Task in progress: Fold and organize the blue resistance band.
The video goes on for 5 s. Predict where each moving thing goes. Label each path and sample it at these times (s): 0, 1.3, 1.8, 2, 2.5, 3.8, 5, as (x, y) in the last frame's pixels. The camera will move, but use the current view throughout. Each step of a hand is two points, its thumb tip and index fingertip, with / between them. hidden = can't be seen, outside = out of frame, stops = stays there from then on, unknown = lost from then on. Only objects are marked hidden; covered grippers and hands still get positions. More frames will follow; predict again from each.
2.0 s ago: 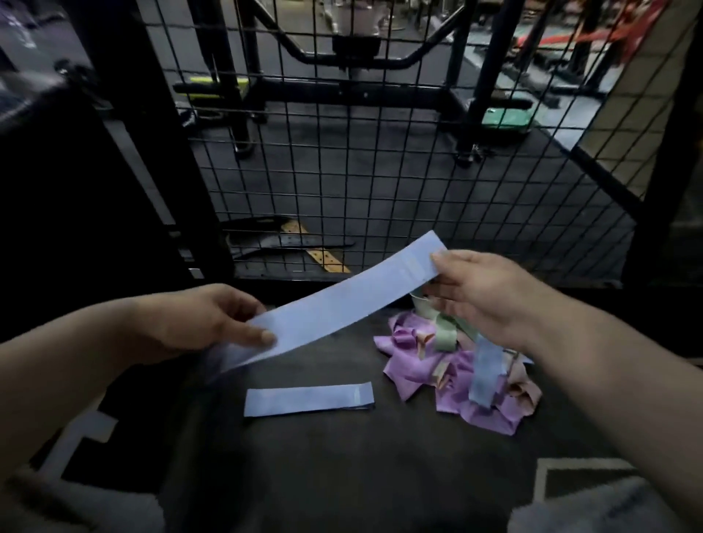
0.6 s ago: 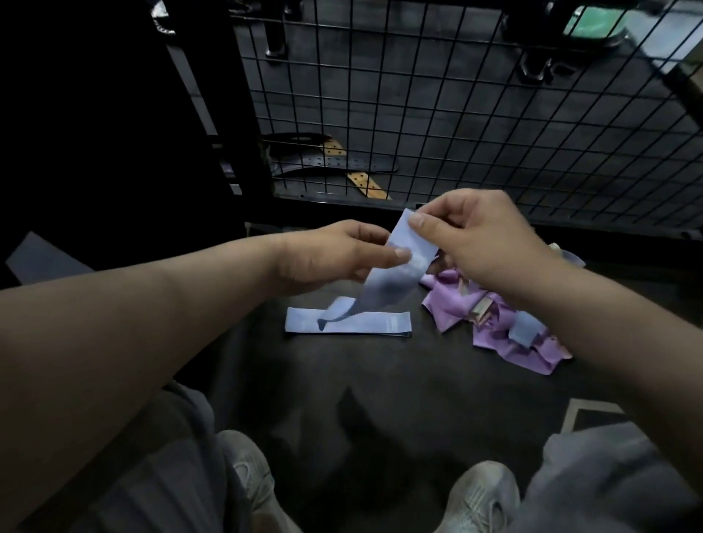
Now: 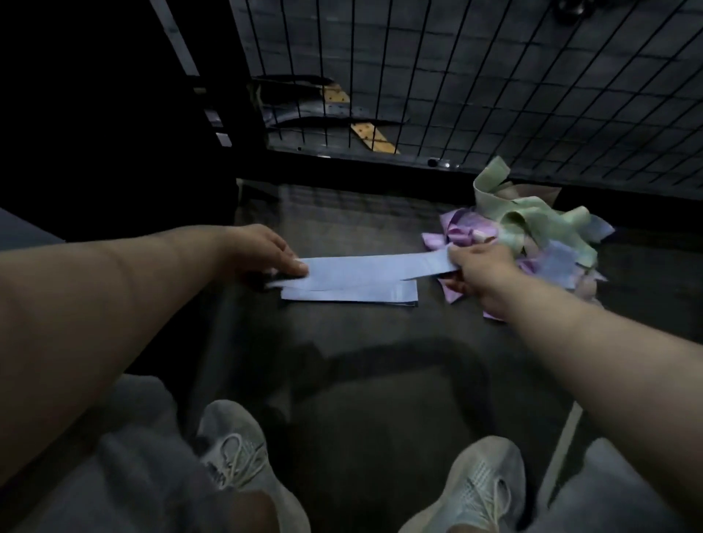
blue resistance band: (365, 269) (357, 286) (354, 286) stops
left hand: (306, 275)/(295, 275) (301, 285)/(293, 267) (307, 295)/(310, 272) (294, 284)/(282, 270) (313, 304)/(308, 264) (306, 288)/(303, 281) (492, 289)/(492, 286)
right hand: (449, 249)/(446, 257) (411, 292)/(423, 279) (400, 303)/(401, 280) (415, 290)/(425, 285) (398, 302)/(406, 268) (402, 296)/(405, 290) (526, 312)/(519, 301)

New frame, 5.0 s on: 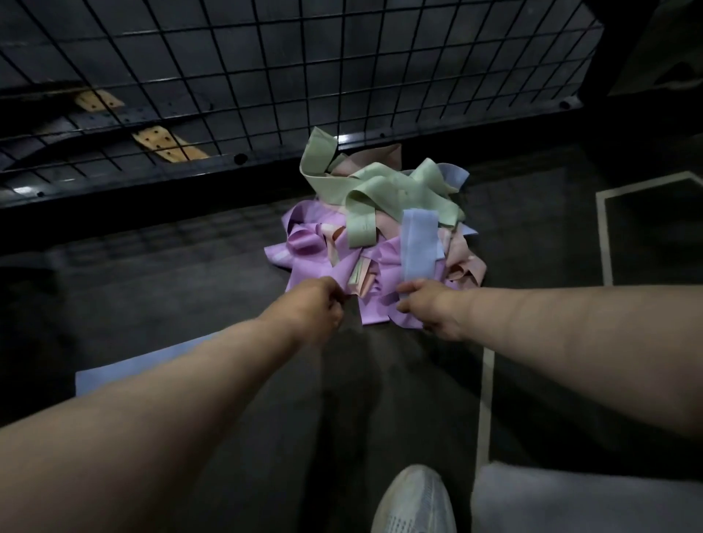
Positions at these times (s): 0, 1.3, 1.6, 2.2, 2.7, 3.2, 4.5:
blue resistance band: (420, 246) (111, 114) (9, 145) (4, 182) (222, 144) (56, 150) outside

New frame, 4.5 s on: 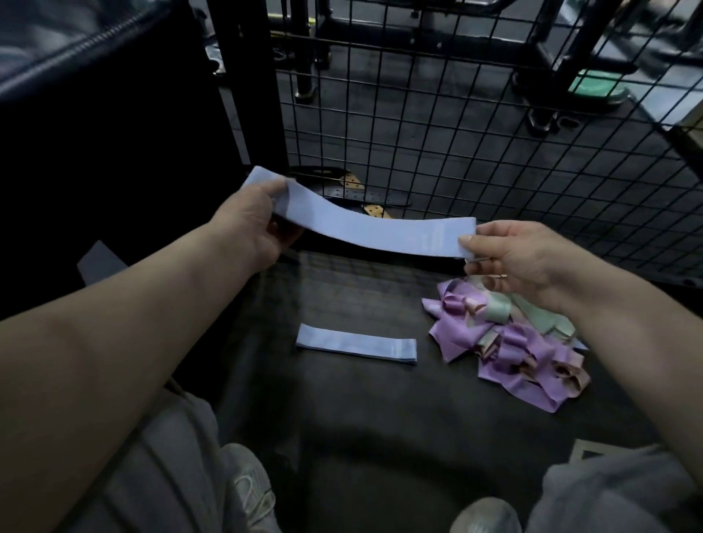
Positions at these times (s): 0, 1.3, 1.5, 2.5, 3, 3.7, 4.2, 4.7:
blue resistance band: (360, 230) (361, 343) (359, 347) (358, 348) (358, 348) (356, 350) (327, 340) (327, 340)
left hand: (293, 189)/(295, 189) (310, 321)/(309, 322) (305, 322)/(303, 318) (299, 331)/(293, 325) (325, 355)/(333, 323) (327, 347)/(328, 339) (421, 339)/(415, 337) (528, 348)/(526, 331)
right hand: (456, 241)/(460, 239) (415, 342)/(417, 342) (412, 348)/(416, 350) (417, 347)/(425, 351) (385, 367)/(388, 331) (386, 354)/(386, 346) (479, 370)/(465, 357) (526, 338)/(553, 315)

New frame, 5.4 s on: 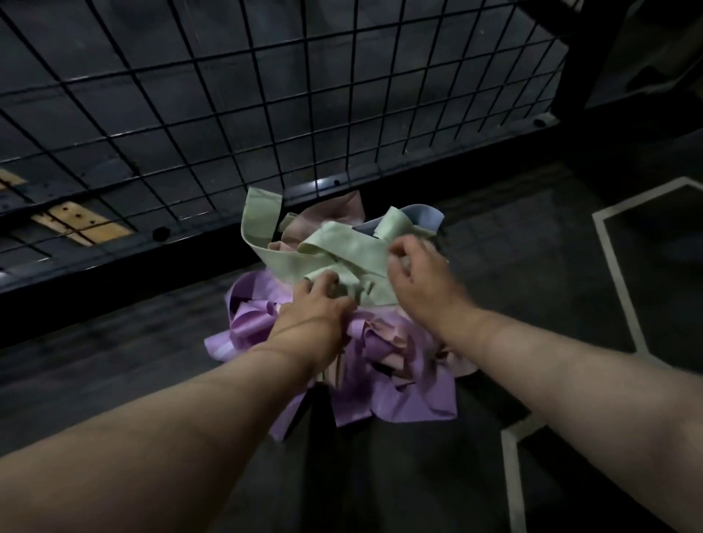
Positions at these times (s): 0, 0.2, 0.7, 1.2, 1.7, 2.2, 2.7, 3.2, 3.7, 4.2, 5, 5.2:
blue resistance band: (421, 218) (421, 218) (421, 218) (414, 213) (371, 230) (370, 169) (212, 103) hidden hidden hidden hidden hidden
green resistance band: (393, 224) (393, 224) (383, 229) (392, 212) (404, 192) (416, 230) stops
left hand: (348, 333)/(359, 302) (352, 322)/(354, 303) (348, 326)/(361, 275) (330, 291)/(340, 251) (344, 272)/(339, 244) (342, 214)/(352, 215) outside/(89, 68) unknown
right hand: (390, 260)/(388, 246) (380, 271)/(368, 217) (369, 252)/(383, 273) (385, 248)/(388, 224) (380, 225)/(389, 229) (416, 90)/(394, 86) unknown

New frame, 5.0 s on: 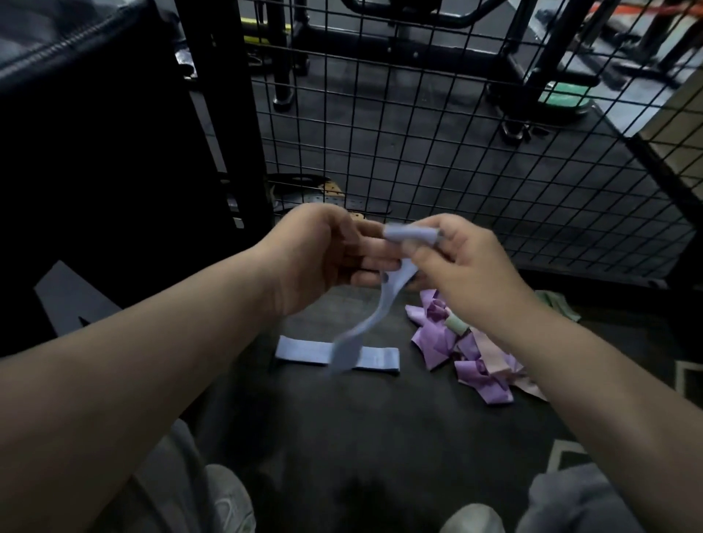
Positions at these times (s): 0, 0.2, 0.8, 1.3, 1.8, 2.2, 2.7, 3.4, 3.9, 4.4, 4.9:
blue resistance band: (387, 291) (403, 252) (442, 240) (440, 246) (357, 319) (382, 310) (411, 310) (339, 342) (341, 345) (345, 346) (347, 344)
left hand: (353, 242)/(392, 241) (356, 265)/(394, 239) (384, 294)/(390, 294) (345, 240)/(344, 232) (394, 273)/(386, 267) (402, 294)/(397, 284) (341, 333)/(330, 332) (279, 336)/(280, 336) (286, 339)/(284, 341) (306, 367)/(315, 331) (305, 349)/(297, 323)
right hand: (408, 246)/(403, 237) (423, 226)/(408, 229) (533, 178)/(510, 172) (539, 210)/(527, 206) (393, 261)/(386, 248) (415, 238)/(410, 249) (502, 259)/(490, 266) (400, 344)/(399, 346) (399, 351)/(398, 355) (375, 376)/(375, 337) (385, 355)/(397, 343)

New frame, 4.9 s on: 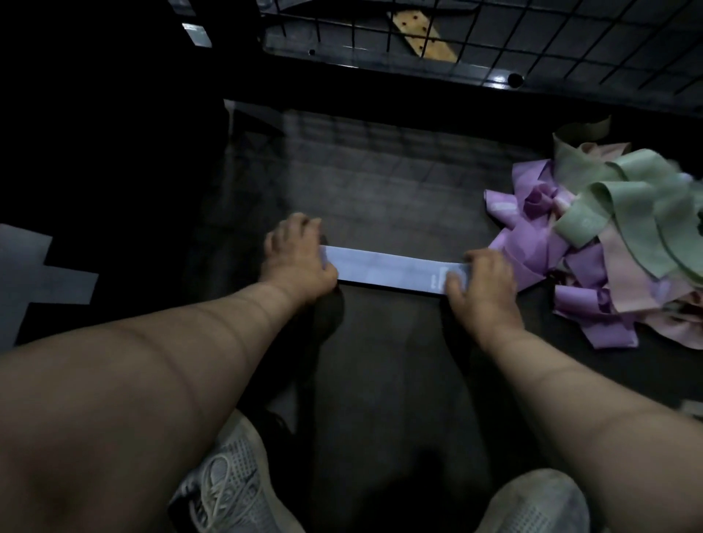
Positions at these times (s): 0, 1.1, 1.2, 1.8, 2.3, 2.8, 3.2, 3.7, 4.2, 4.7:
blue resistance band: (392, 271) (378, 267) (378, 265) (414, 263) (607, 267) stops
blue resistance band: hidden hidden hidden (688, 183) (688, 183) (688, 183) (688, 183) (688, 183) (690, 195) outside
left hand: (325, 260)/(313, 219) (330, 272)/(340, 234) (327, 272)/(335, 238) (336, 275)/(343, 233) (541, 282)/(521, 243) (615, 266)/(647, 227) (648, 240)/(636, 236) (635, 244)/(662, 194) (686, 213)/outside outside
right hand: (449, 274)/(469, 255) (426, 296)/(424, 247) (426, 293)/(423, 246) (453, 303)/(449, 262) (641, 302)/(662, 244) (639, 263)/(628, 255) (660, 231)/(694, 190) (669, 241)/(658, 238) (699, 211)/outside outside

